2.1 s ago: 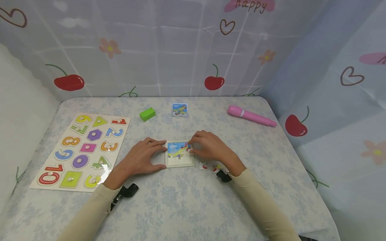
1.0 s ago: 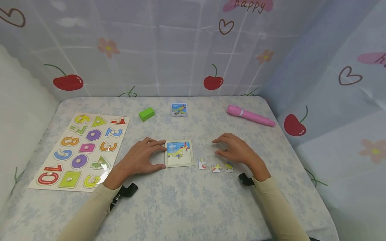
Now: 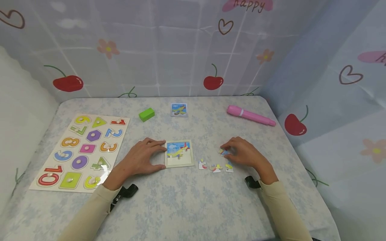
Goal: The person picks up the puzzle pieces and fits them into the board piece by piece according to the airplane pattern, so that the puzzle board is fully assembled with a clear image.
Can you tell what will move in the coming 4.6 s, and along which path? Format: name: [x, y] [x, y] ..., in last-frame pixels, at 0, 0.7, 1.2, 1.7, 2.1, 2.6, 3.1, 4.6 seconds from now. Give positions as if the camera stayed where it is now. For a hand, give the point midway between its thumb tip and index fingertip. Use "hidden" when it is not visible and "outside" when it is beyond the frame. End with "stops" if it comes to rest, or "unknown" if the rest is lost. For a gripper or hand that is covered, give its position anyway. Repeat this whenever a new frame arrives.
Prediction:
blue and yellow puzzle piece: [224, 152] [204, 149] [194, 150] [187, 152] stops
right hand: [225, 153] [206, 150] [197, 151] [188, 154] [187, 154] [188, 155] [190, 153] [203, 167]

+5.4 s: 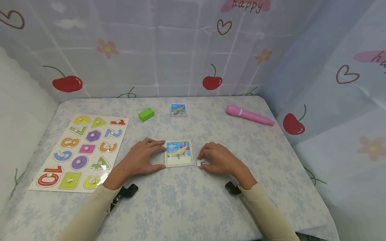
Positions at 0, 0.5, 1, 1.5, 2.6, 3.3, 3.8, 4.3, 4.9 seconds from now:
white and red puzzle piece: [201, 163] [194, 160] [182, 160] [175, 161] [171, 161] stops
right hand: [202, 164] [195, 162] [184, 162] [176, 162] [172, 162] [179, 158] [195, 153] [203, 155] [211, 162]

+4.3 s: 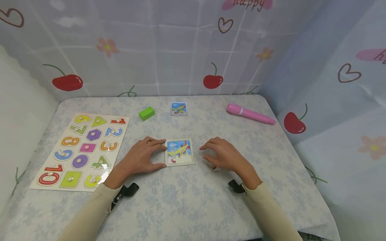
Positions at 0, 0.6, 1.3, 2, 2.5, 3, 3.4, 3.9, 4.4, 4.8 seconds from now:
yellow, red and white puzzle piece: [216, 169] [216, 167] [217, 165] [210, 163] [200, 160] [193, 159] [187, 159] [182, 158] stops
right hand: [204, 155] [212, 161] [216, 166] [210, 165] [200, 163] [193, 162] [187, 161] [181, 160] stops

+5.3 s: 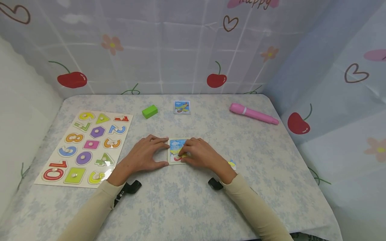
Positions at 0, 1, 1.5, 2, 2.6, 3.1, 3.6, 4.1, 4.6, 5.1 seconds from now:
yellow-green and white puzzle piece: [232, 165] hidden hidden hidden [233, 165] [232, 165] [219, 161] [206, 158] [196, 157] hidden
right hand: [182, 159] [199, 155] [210, 156] [223, 159] [232, 166] [231, 167] [220, 163] [206, 160] [196, 160] unknown

